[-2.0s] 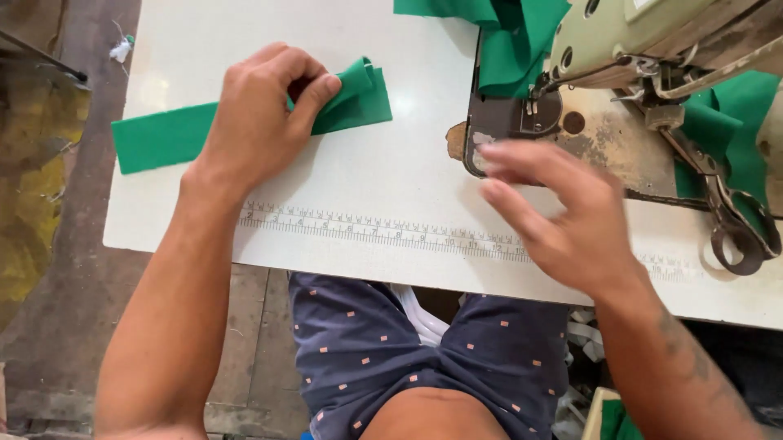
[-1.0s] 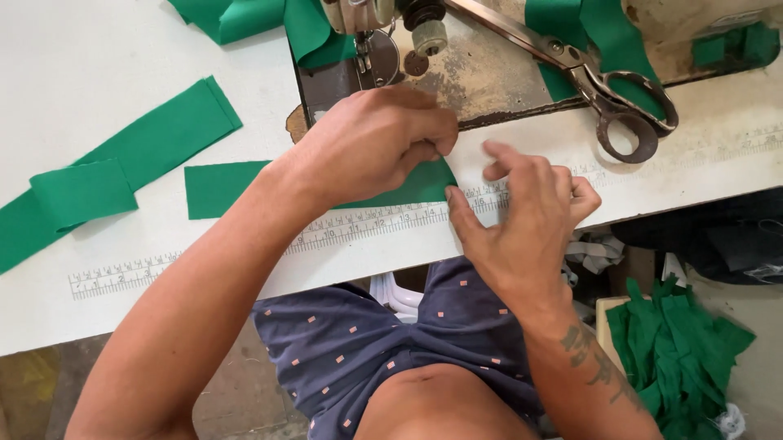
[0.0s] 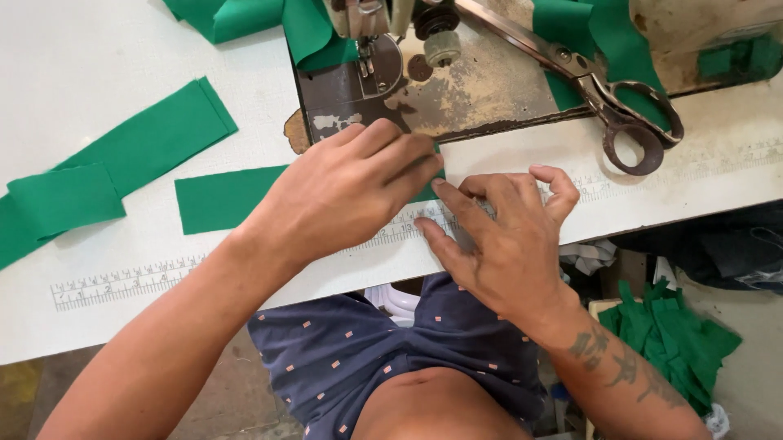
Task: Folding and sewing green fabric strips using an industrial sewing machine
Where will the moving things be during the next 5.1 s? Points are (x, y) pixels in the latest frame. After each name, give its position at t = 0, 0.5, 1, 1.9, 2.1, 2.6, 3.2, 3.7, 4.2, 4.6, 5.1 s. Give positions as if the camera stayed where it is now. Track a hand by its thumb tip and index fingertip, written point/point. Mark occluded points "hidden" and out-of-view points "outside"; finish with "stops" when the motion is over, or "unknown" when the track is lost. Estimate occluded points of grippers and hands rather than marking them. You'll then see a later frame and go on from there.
green fabric strip: (306, 193) (303, 191) (299, 186) (246, 137) (246, 133) (243, 120) (243, 123) (227, 109) (228, 89) (211, 88) (211, 88)
green fabric strip: (66, 200) (66, 200) (66, 200) (66, 200) (66, 200) (66, 200) (66, 200) (66, 200) (66, 200) (39, 168) outside
left hand: (416, 174)/(437, 156) (372, 155)/(429, 143) (396, 195)/(421, 177) (332, 133)/(351, 114) (329, 131)/(348, 113) (324, 116)/(345, 97) (322, 120)/(349, 97) (319, 92)/(335, 78) (296, 70)/(327, 31) (152, 112)/(115, 106) (57, 74)/(53, 93)
right hand: (418, 217)/(433, 187) (453, 273)/(431, 193) (469, 275)/(429, 186) (405, 201)/(370, 130) (404, 199)/(373, 130) (408, 189)/(372, 114) (397, 173)/(367, 108) (382, 160)/(354, 87) (383, 170)/(365, 87) (238, 208)/(240, 175) (297, 180)/(288, 143)

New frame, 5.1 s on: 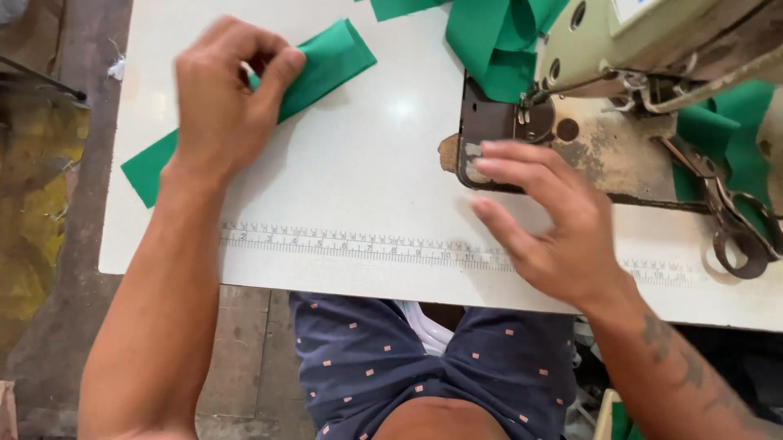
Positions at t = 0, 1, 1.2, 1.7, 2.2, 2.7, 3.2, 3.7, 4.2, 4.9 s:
green fabric strip: (257, 79) (480, 231) (480, 236) (469, 227) (432, 156) (414, 146) (411, 139) (406, 136) (400, 134) (397, 121)
left hand: (301, 55)/(291, 69) (550, 193)/(568, 197) (558, 198)/(560, 203) (539, 210)/(553, 207) (485, 134)/(532, 129) (495, 170)/(521, 155) (493, 150)/(519, 139) (493, 147)/(520, 134) (487, 146)/(515, 134) (474, 138)/(513, 132)
right hand: (479, 200)/(484, 167) (561, 242)/(613, 220) (567, 241)/(582, 238) (548, 275)/(574, 244) (522, 261)/(529, 183) (516, 240)/(525, 167) (528, 220)/(526, 155) (523, 213)/(527, 147) (520, 212)/(525, 142) (514, 204)/(529, 131)

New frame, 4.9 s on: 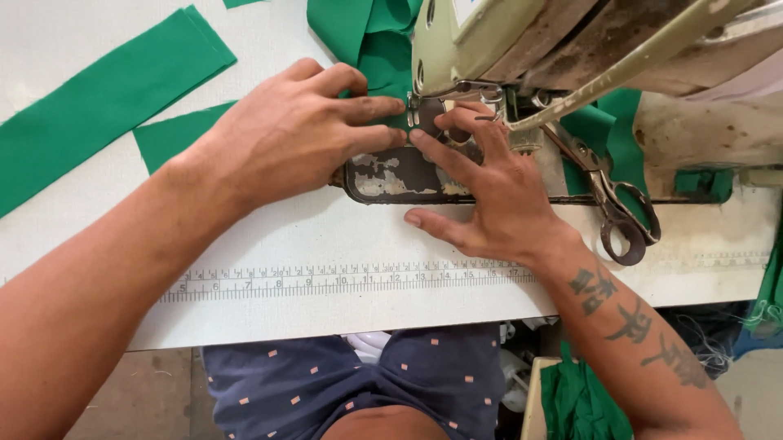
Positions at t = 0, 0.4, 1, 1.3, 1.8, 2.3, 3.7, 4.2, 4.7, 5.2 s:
green fabric strip: (269, 128) (285, 98) (288, 79) stops
green fabric strip: (88, 112) (88, 112) (57, 129) (63, 129) outside (313, 239) (339, 251) (333, 257) (316, 248) (289, 178)
left hand: (358, 144)/(399, 136) (348, 100)/(372, 86) (199, 69)/(164, 68) (177, 51)/(165, 69) outside (418, 261)/(413, 249) (429, 209)/(428, 216) (424, 217)/(439, 211) (403, 235)/(420, 225) (387, 173)/(412, 156)
right hand: (410, 213)/(413, 135) (436, 192)/(447, 123) (452, 164)/(466, 121) (453, 166)/(466, 121) (475, 216)/(491, 189) (518, 248)/(527, 232) (439, 269)/(449, 247) (439, 309)/(444, 251) (433, 319)/(433, 234) (423, 250)/(418, 168)

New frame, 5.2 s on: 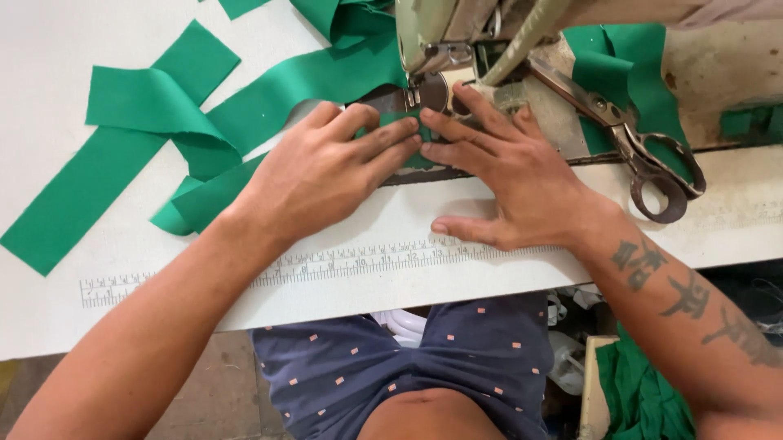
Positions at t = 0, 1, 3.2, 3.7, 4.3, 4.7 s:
green fabric strip: (294, 171) (282, 158) (293, 106) stops
green fabric strip: (177, 110) (177, 110) (150, 131) (381, 255) (374, 240) (379, 257)
left hand: (391, 157)/(413, 138) (376, 133)/(399, 115) (259, 125)/(287, 117) (373, 277)/(376, 269) (413, 236)/(448, 232) (479, 211)/(487, 212)
right hand: (436, 230)/(422, 150) (434, 199)/(422, 131) (490, 208)/(504, 170) (390, 262)/(403, 196) (513, 250)/(547, 217) (492, 242)/(565, 190)

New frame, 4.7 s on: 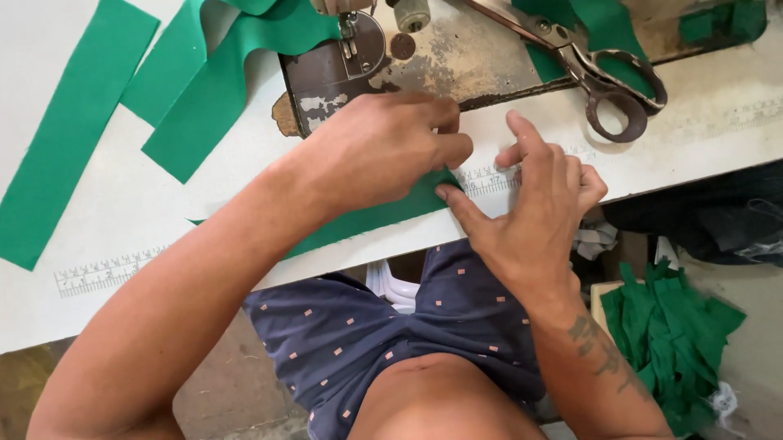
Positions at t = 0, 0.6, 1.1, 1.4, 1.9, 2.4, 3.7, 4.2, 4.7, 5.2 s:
green fabric strip: (223, 76) (223, 76) (222, 59) (177, 37) stops
green fabric strip: (336, 220) (334, 221) (296, 180) (288, 155) (204, 115) (204, 125) (218, 129) (214, 128) (223, 114) (216, 117)
left hand: (430, 161)/(437, 160) (420, 170)/(405, 180) (298, 103)/(366, 98) (298, 187)/(314, 155) (317, 122)/(326, 112) (325, 117)/(337, 98) (318, 122)/(345, 109) (320, 122)/(340, 109) (312, 95)/(344, 76) (312, 99)/(346, 75)
right hand: (444, 189)/(509, 124) (446, 202)/(448, 197) (398, 238)/(374, 143) (405, 223)/(369, 132) (385, 215)/(353, 123) (383, 218)/(348, 118) (383, 124)/(358, 84) (370, 123)/(358, 88) (382, 102)/(375, 46) (373, 94)/(355, 68)

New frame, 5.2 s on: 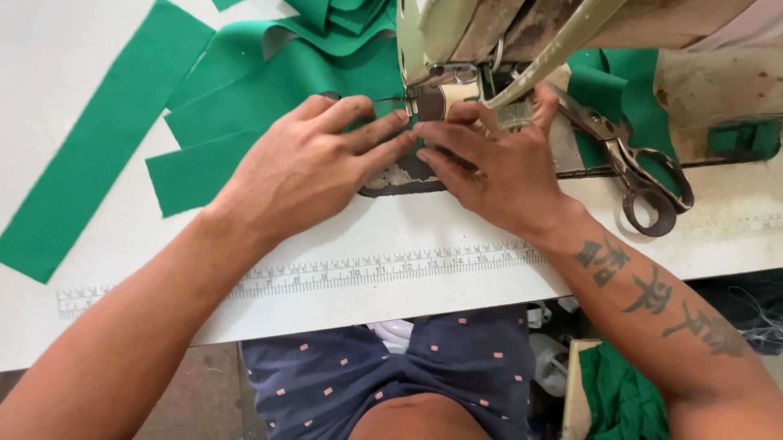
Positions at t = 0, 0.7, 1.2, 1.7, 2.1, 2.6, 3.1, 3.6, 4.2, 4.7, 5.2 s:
green fabric strip: (279, 159) (274, 155) (275, 129) (263, 121) outside hidden hidden hidden hidden hidden hidden
green fabric strip: (104, 137) (104, 137) (104, 137) (89, 139) (3, 130) hidden (167, 222) hidden (397, 275) (303, 253) (347, 253)
green fabric strip: hidden hidden hidden hidden hidden hidden (254, 193) (206, 207) stops
chain of green fabric strips: (345, 20) (345, 20) (345, 20) (345, 20) outside outside stops
left hand: (373, 151)/(411, 133) (365, 153)/(407, 145) (366, 133)/(404, 111) (165, 70)/(129, 70) (106, 55)/(110, 81) outside (205, 97)/(194, 111) (183, 236)/(167, 213) (368, 256)/(381, 195) (366, 242)/(382, 219) (435, 202)/(465, 190)
right hand: (427, 151)/(418, 125) (418, 185)/(423, 151) (412, 179)/(414, 120) (368, 198)/(362, 173) (232, 59)/outside (445, 254)/(435, 237) (317, 296)/(312, 222) (347, 202)/(376, 115) (508, 239)/(531, 201) (510, 250)/(529, 227) (450, 246)/(480, 234)

